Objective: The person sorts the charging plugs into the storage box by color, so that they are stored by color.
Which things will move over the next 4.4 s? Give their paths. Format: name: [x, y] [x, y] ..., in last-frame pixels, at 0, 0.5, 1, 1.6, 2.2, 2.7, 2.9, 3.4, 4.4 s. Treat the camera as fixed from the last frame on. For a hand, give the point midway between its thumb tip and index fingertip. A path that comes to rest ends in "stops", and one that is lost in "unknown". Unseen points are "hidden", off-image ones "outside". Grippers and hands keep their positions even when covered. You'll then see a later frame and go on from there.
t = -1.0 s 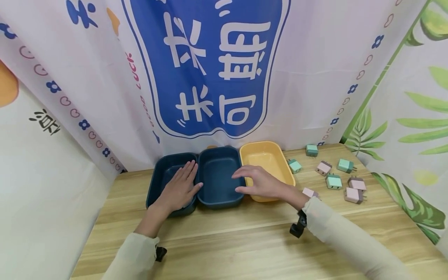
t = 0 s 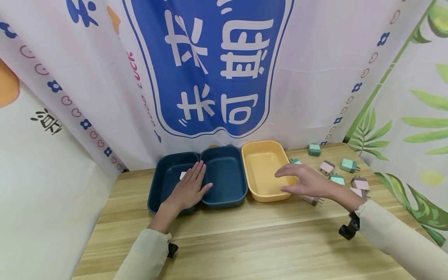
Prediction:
pink charging plug: [311, 200] [311, 200] [311, 200] [311, 200] [311, 200] [310, 198] [311, 198] [311, 198] [317, 188]
right hand: [272, 183] [289, 179] [300, 183] [303, 193] [303, 197] [303, 199] [303, 199] [303, 199] [310, 189]

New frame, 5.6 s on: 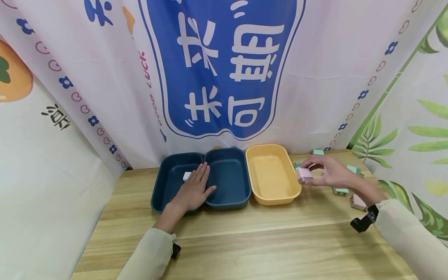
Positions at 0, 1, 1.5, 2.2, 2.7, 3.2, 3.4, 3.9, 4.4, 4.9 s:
pink charging plug: [304, 175] [279, 172] [269, 171] [255, 169] [246, 166] [240, 163] [238, 163] [234, 163] [232, 164] [233, 167]
right hand: [295, 176] [271, 174] [261, 172] [247, 170] [238, 167] [231, 165] [230, 165] [226, 165] [223, 165] [226, 161]

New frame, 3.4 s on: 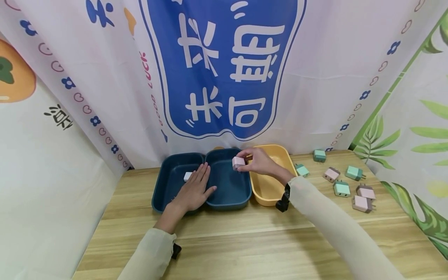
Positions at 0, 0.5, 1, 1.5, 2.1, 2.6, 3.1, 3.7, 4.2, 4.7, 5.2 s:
right hand: [230, 165] [226, 165] [224, 165] [226, 161] [229, 162] [234, 163] [243, 163] [266, 170] [285, 172] [303, 175] [322, 180]

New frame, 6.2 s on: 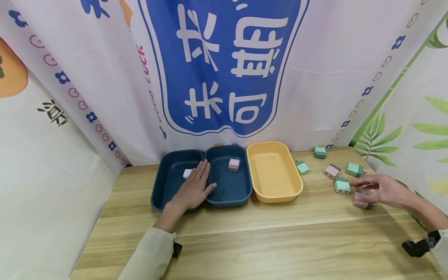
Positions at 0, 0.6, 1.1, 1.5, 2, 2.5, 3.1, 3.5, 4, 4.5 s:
pink charging plug: [361, 201] [361, 200] [362, 202] [361, 203] [361, 205] [358, 200] [350, 185] [341, 180] [328, 175] [314, 173]
right hand: [346, 190] [352, 197] [352, 200] [351, 202] [350, 206] [347, 199] [340, 185] [330, 179] [317, 175] [303, 173]

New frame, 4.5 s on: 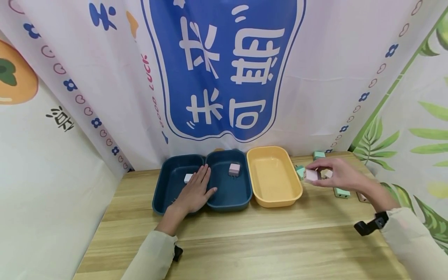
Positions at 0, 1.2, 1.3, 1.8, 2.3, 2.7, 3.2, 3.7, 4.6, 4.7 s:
pink charging plug: [311, 176] [278, 173] [275, 172] [263, 170] [253, 169] [245, 169] [239, 170] [235, 172] [232, 185] [232, 185]
right hand: [302, 177] [269, 175] [267, 174] [254, 171] [245, 169] [238, 169] [231, 171] stops

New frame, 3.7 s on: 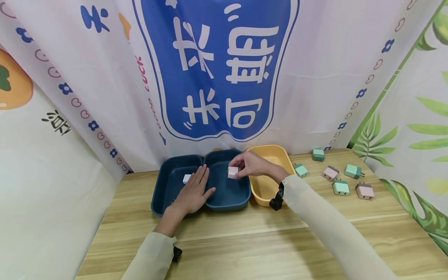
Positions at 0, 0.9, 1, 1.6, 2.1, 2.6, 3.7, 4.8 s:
pink charging plug: [233, 172] [231, 184] stops
right hand: [225, 172] [227, 170] [228, 170] [237, 169] [250, 168] [266, 166] [296, 168] [314, 171]

